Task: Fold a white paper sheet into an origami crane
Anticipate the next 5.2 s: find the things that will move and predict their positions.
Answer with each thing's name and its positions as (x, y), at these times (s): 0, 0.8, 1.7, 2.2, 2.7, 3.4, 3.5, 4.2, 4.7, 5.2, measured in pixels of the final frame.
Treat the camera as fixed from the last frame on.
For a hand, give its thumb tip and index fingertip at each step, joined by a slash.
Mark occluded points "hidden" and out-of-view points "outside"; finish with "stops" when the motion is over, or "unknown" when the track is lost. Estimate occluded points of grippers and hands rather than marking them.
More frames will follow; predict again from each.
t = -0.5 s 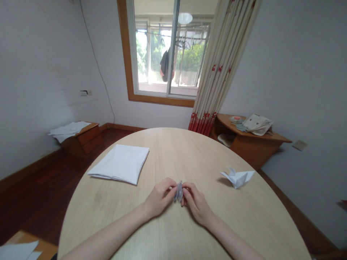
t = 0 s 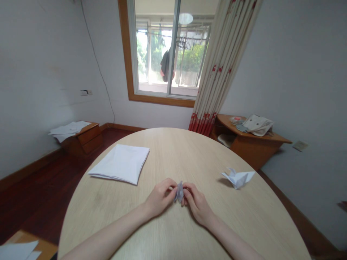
white origami crane: (179, 192) (181, 193) (179, 195) (180, 186) (178, 180) (178, 181) (179, 181) (179, 184) (178, 187) (180, 191)
left hand: (177, 188)/(179, 191) (180, 189)/(180, 194) (174, 186)/(169, 189) (168, 177)/(168, 180) (161, 176)/(162, 178) (159, 176)/(160, 178) (160, 176)/(161, 179) (165, 178)/(165, 185) (170, 183)/(168, 193) (172, 179)/(173, 181)
right hand: (185, 190)/(179, 190) (184, 190)/(181, 193) (185, 190)/(188, 197) (190, 180)/(189, 185) (196, 176)/(195, 181) (194, 178)/(194, 182) (195, 177)/(194, 180) (191, 186)/(187, 180) (186, 187)/(183, 186) (188, 184)/(189, 191)

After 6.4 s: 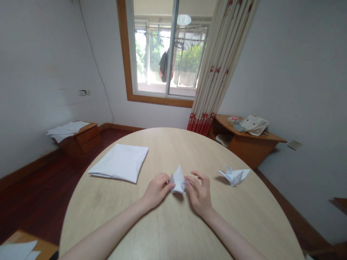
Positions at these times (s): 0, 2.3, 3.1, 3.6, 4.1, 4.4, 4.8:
white origami crane: (178, 183) (173, 185) (185, 176) (218, 184) (236, 191) stops
left hand: (174, 183)/(171, 187) (167, 177)/(169, 178) (171, 171)/(168, 175) (197, 180)/(195, 178) (215, 190)/(211, 185) (215, 190)/(214, 186) (217, 186)/(216, 184)

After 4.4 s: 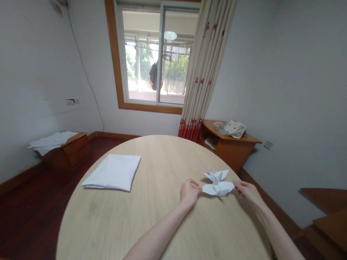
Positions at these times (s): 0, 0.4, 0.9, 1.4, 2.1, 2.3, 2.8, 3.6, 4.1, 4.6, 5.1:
creased white square paper sheet: (114, 172) (114, 172) (114, 172) (114, 172) (114, 172) (114, 172) (116, 171) (117, 170) (118, 168) (122, 161) (145, 163)
left hand: (201, 191)/(200, 187) (203, 187)/(201, 185) (196, 178)/(196, 178) (171, 167)/(172, 166) (123, 165)/(124, 162) (112, 167)/(113, 163) (109, 174)/(98, 169) (107, 174)/(103, 167) (104, 170)/(104, 164) (107, 168)/(109, 160) (131, 174)/(135, 164)
right hand: (232, 181)/(234, 189) (231, 179)/(232, 184) (227, 169)/(225, 166) (194, 160)/(191, 157) (152, 164)/(149, 161) (142, 170)/(139, 166) (132, 182)/(133, 169) (131, 184)/(128, 170) (132, 182)/(128, 171) (141, 173)/(138, 165) (166, 171)/(163, 166)

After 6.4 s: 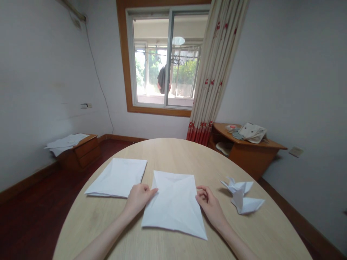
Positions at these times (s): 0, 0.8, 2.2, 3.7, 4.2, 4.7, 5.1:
creased white square paper sheet: (174, 203) (175, 201) (178, 204) (177, 212) (177, 212) (176, 212) (177, 209)
left hand: (156, 188)/(148, 198) (152, 194)/(155, 182) (156, 185)/(156, 185) (170, 217)/(175, 203) (173, 218)/(176, 201) (174, 219)/(176, 198) (176, 214)/(177, 196)
right hand: (197, 194)/(197, 190) (198, 197)/(198, 185) (206, 192)/(201, 187) (192, 214)/(180, 202) (186, 216)/(176, 199) (185, 215)/(176, 196) (177, 210)/(177, 194)

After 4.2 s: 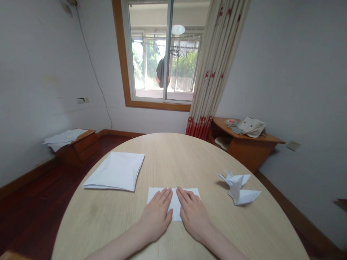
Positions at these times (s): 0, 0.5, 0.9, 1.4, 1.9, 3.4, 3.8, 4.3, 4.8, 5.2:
left hand: (171, 209)/(174, 193) (172, 210)/(174, 191) (174, 206)/(175, 188) (176, 207)/(174, 188) (176, 207)/(172, 187) (169, 202)/(165, 184) (171, 221)/(172, 188) (169, 218)/(172, 189) (166, 209)/(170, 195) (165, 197)/(168, 191)
right hand: (183, 207)/(175, 192) (183, 207)/(174, 189) (175, 202)/(175, 187) (175, 202)/(176, 186) (175, 202)/(178, 186) (183, 202)/(189, 184) (183, 202)/(186, 185) (184, 202)/(185, 185) stops

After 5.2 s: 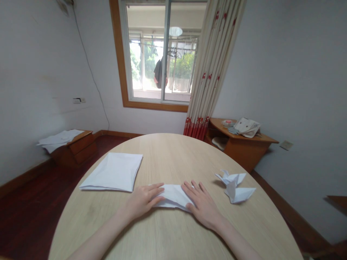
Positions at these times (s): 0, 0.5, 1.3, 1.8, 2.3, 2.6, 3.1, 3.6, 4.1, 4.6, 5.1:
creased white square paper sheet: (173, 196) (174, 202) (173, 203) (171, 202) (170, 203) (170, 203) (173, 200) (173, 202) (173, 205) stops
left hand: (163, 197)/(166, 191) (158, 189)/(163, 179) (156, 185)/(160, 171) (159, 192)/(164, 175) (160, 197)/(170, 188) (160, 197)/(168, 193) (162, 199)/(168, 195) (165, 200)/(167, 201) (162, 198)/(167, 191) (161, 202)/(161, 177) (160, 199)/(161, 175)
right hand: (183, 203)/(181, 186) (193, 194)/(186, 186) (196, 191)/(194, 176) (190, 197)/(182, 181) (175, 215)/(168, 205) (176, 211)/(170, 203) (180, 205)/(175, 196) (185, 198)/(181, 188) (185, 199)/(180, 188) (187, 201)/(192, 174) (187, 201)/(194, 171)

